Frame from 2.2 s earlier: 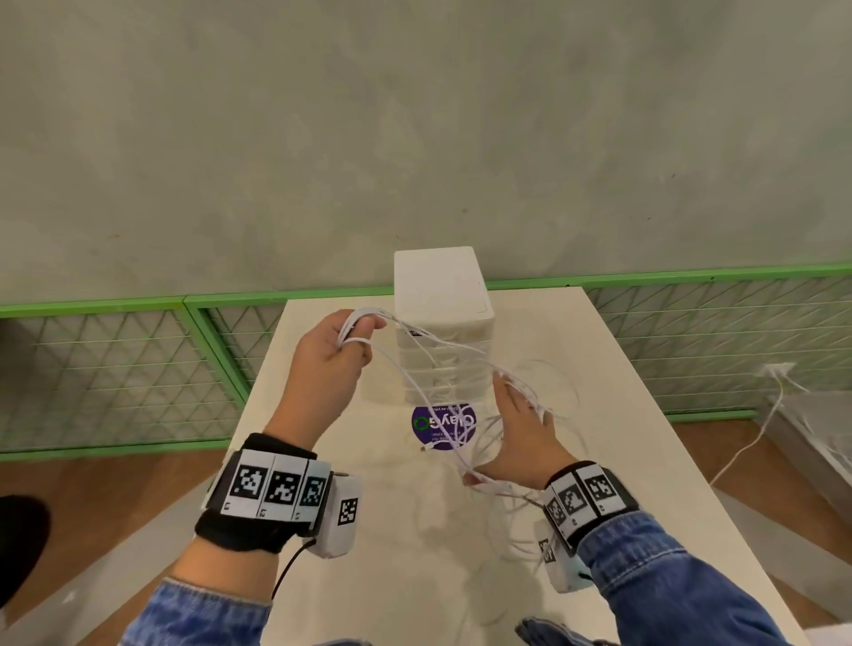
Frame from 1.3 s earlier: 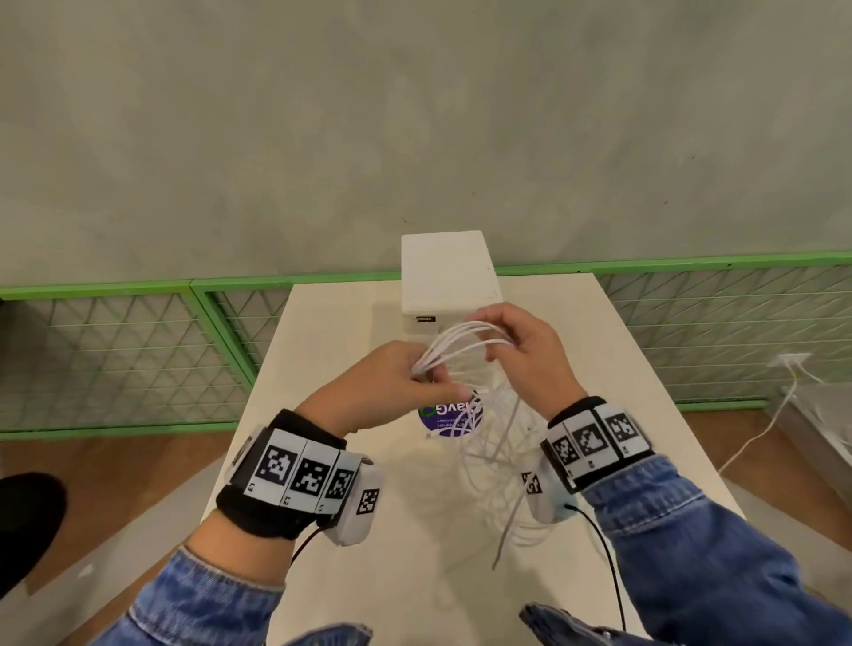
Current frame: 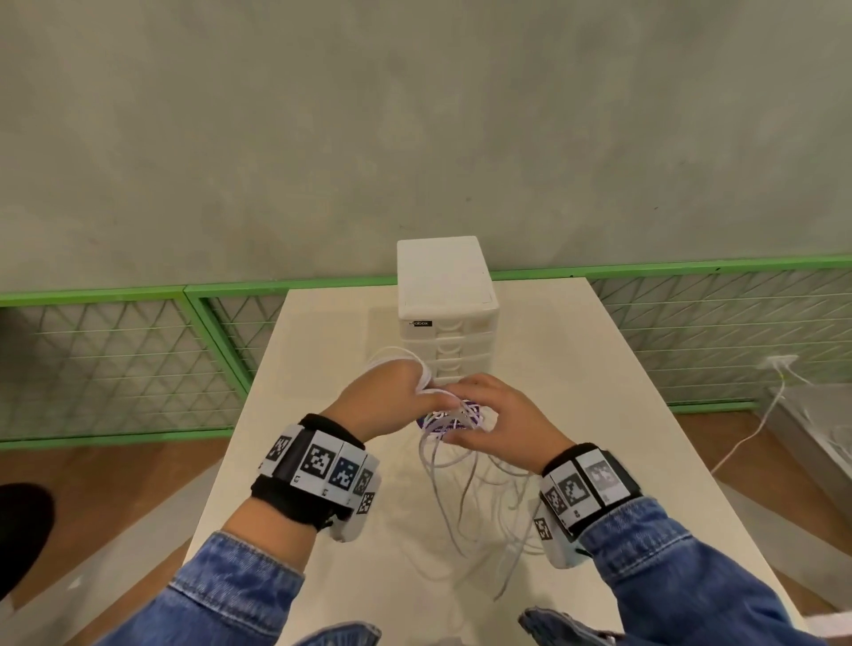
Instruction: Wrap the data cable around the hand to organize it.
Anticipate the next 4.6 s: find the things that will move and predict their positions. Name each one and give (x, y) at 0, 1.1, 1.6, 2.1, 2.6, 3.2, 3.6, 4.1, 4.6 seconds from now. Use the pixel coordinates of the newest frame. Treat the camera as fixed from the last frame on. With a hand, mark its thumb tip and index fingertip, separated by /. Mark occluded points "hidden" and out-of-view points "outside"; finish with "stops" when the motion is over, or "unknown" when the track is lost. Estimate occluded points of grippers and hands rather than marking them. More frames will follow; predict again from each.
bunch of white data cables: (446, 420) (413, 380) (401, 366) (405, 362) (388, 368) (411, 385) (389, 359) (416, 370) (406, 376)
left hand: (459, 396)/(414, 405) (371, 338)/(377, 362) (327, 323)/(349, 338) (323, 316)/(346, 333) (330, 311)/(352, 333) (368, 330)/(391, 359) (282, 333)/(308, 341) (354, 326)/(381, 348) (365, 335)/(385, 350)
right hand: (443, 433)/(433, 391) (534, 419)/(522, 421) (563, 416)/(555, 417) (609, 431)/(601, 432) (562, 401)/(545, 383) (445, 373)/(423, 361) (578, 383)/(569, 387) (487, 367)/(482, 369) (401, 419)/(411, 394)

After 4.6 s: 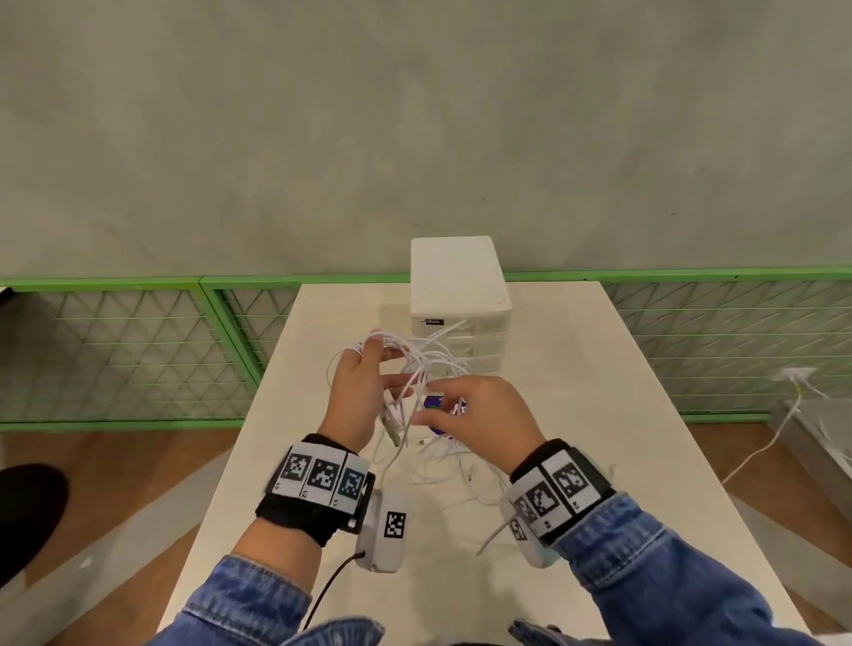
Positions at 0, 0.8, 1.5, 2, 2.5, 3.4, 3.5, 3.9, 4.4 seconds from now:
bunch of white data cables: (417, 373) (419, 374) (418, 377) (425, 383) (437, 387) (442, 387) (423, 377) (433, 378) (439, 387)
left hand: (377, 330)/(397, 347) (351, 343)/(373, 364) (361, 342)/(385, 366) (382, 346)/(402, 369) (387, 348)/(407, 375) (385, 343)/(398, 358) (349, 337)/(368, 352) (367, 337)/(380, 351) (372, 338)/(389, 358)
right hand: (411, 415)/(421, 391) (518, 383)/(498, 381) (487, 386)/(473, 391) (569, 357)/(545, 345) (498, 391)/(492, 392) (482, 397)/(475, 402) (523, 398)/(516, 401) (553, 389)/(533, 366) (460, 408)/(456, 416)

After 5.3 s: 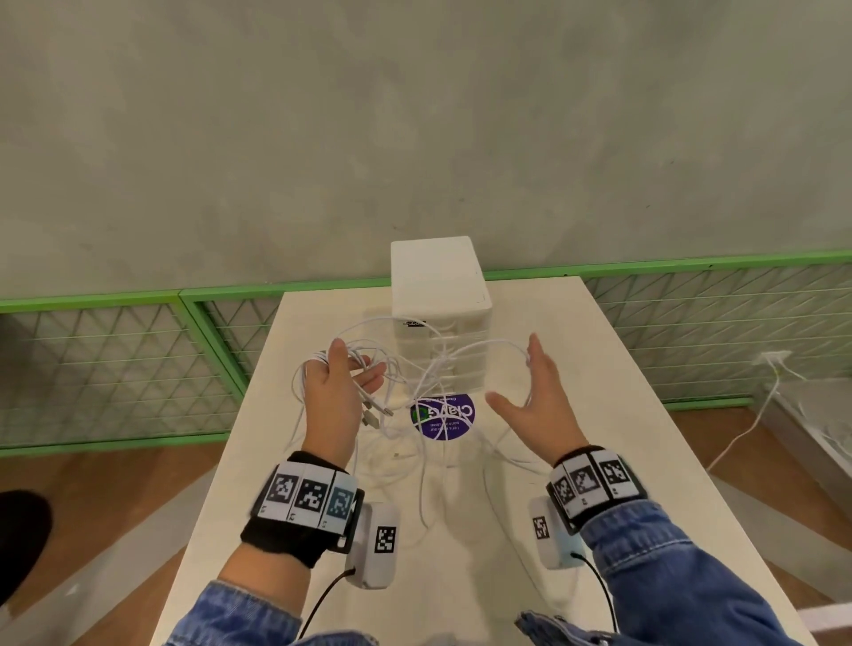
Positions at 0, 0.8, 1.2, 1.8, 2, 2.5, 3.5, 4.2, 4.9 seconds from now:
bunch of white data cables: (419, 386) (421, 393) (396, 388) (400, 386) (395, 394) (399, 395) (395, 389) (420, 391) (433, 382)
left hand: (336, 338)/(357, 354) (368, 344)/(383, 359) (305, 335)/(326, 346) (338, 337)/(361, 354) (326, 339)/(345, 349) (340, 338)/(358, 359) (319, 342)/(328, 359) (383, 344)/(392, 370) (372, 342)/(401, 364)
right hand: (489, 393)/(533, 336) (475, 403)/(446, 375) (516, 393)/(513, 385) (473, 393)/(484, 358) (465, 396)/(458, 391) (492, 397)/(489, 403) (491, 398)/(474, 389) (437, 411)/(430, 405) (497, 340)/(490, 345)

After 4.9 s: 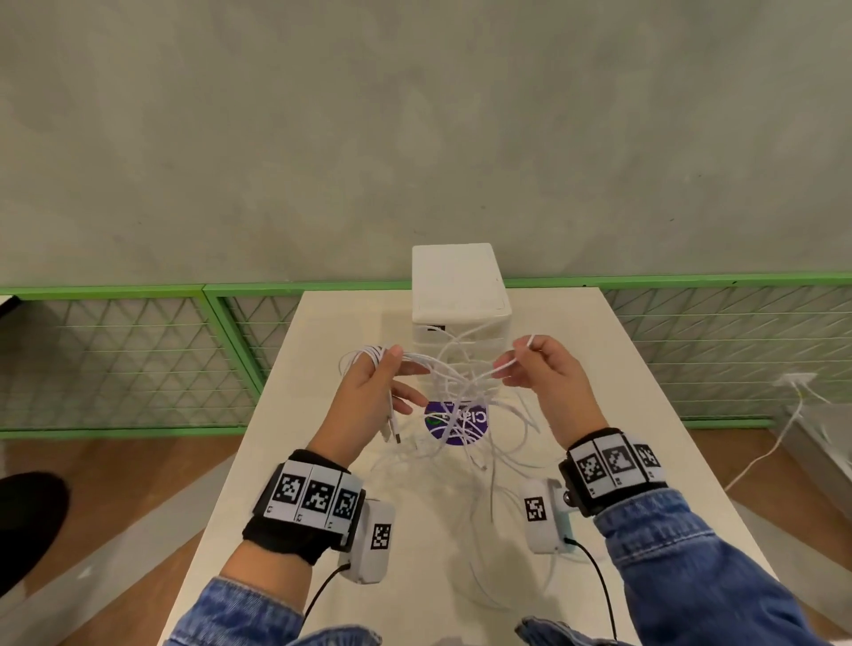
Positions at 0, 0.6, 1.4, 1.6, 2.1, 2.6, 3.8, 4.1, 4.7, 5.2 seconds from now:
bunch of white data cables: (453, 386) (451, 392) (454, 357) (459, 356) (462, 356) (454, 382) (448, 390) (438, 403) (449, 394) (434, 394)
left hand: (395, 344)/(422, 367) (389, 341)/(423, 361) (396, 322)/(427, 348) (395, 322)/(426, 348) (391, 320)/(405, 356) (406, 324)/(420, 359) (381, 341)/(396, 382) (368, 349)/(376, 378) (389, 336)/(406, 363) (358, 340)/(354, 370)
right hand: (518, 348)/(511, 352) (475, 409)/(464, 411) (531, 336)/(514, 325) (558, 340)/(541, 330) (624, 352)/(608, 343) (529, 356)/(512, 351) (512, 357)/(505, 367) (534, 358)/(536, 354) (473, 399)/(473, 375) (476, 404)/(517, 427)

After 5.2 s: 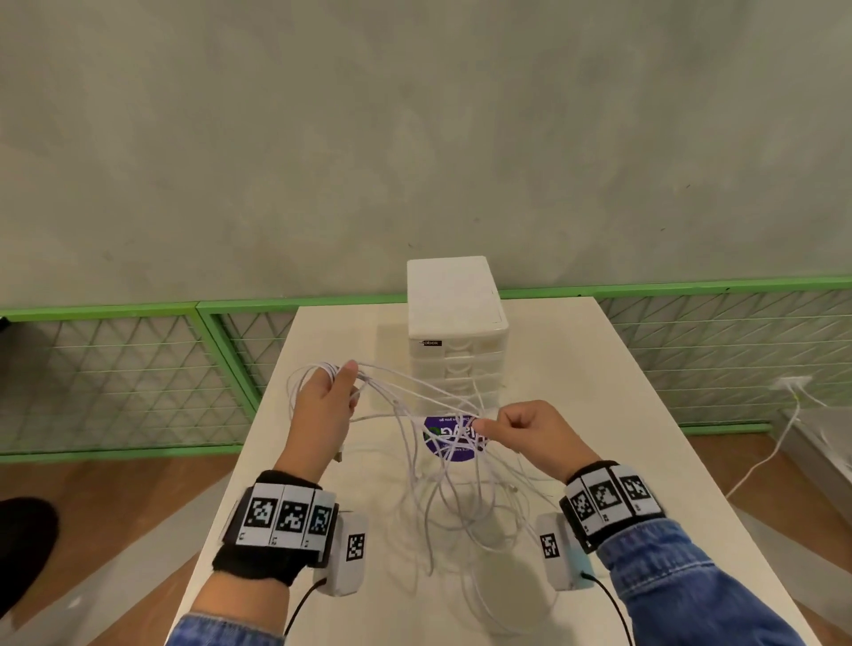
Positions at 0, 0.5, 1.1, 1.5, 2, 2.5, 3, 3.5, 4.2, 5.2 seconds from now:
bunch of white data cables: (433, 413) (444, 413) (447, 421) (436, 410) (437, 419) (430, 418) (435, 441) (426, 444) (436, 448) (449, 400)
left hand: (354, 359)/(350, 390) (355, 360)/(357, 390) (369, 387)/(372, 410) (347, 373)/(350, 405) (350, 370)/(340, 403) (346, 371)/(334, 405) (364, 382)/(356, 412) (351, 376)/(344, 398) (415, 378)/(410, 411) (377, 349)/(370, 384)
right hand: (476, 422)/(518, 445) (482, 438)/(506, 461) (491, 440)/(494, 447) (514, 408)/(514, 412) (494, 436)/(499, 427) (538, 430)/(548, 428) (495, 389)/(490, 395) (516, 387)/(509, 379) (421, 427)/(430, 443) (495, 443)/(505, 446)

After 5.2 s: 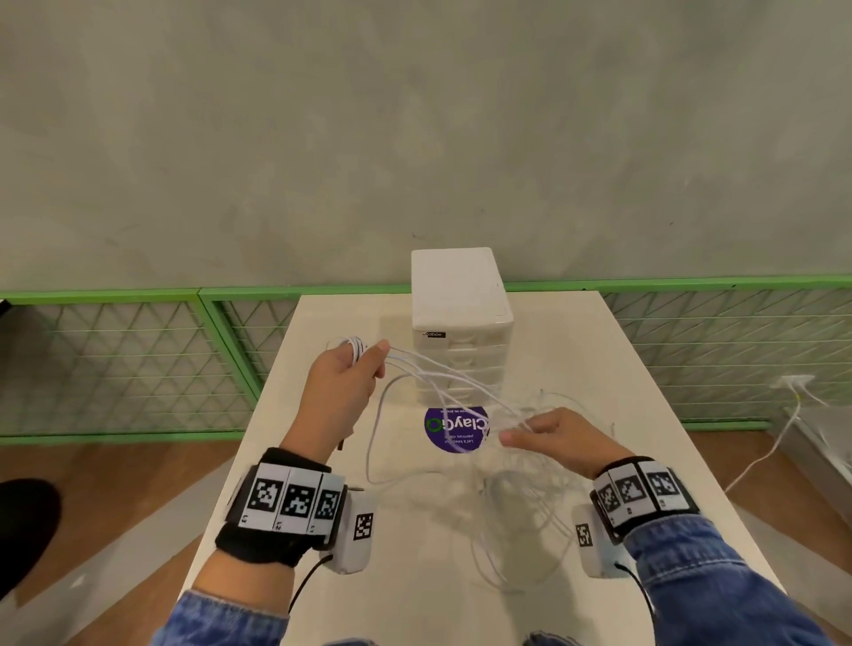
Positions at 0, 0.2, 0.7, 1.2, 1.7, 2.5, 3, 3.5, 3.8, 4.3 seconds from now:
bunch of white data cables: (453, 393) (461, 407) (442, 398) (446, 433) (449, 420) (470, 385) (471, 399) (470, 389) (482, 352) (448, 411)
left hand: (381, 340)/(374, 375) (401, 345)/(394, 377) (297, 328)/(298, 350) (400, 332)/(398, 359) (395, 294)/(398, 334) (379, 287)/(382, 327) (434, 309)/(430, 349) (432, 306)/(423, 343) (456, 371)/(425, 404) (448, 282)/(461, 340)
right hand: (498, 437)/(507, 439) (486, 403)/(477, 397) (597, 398)/(583, 400) (559, 400)/(547, 379) (456, 453)/(466, 478) (533, 444)/(510, 425) (473, 361)/(457, 330) (441, 408)/(431, 394) (512, 334)/(500, 318) (453, 389)/(437, 389)

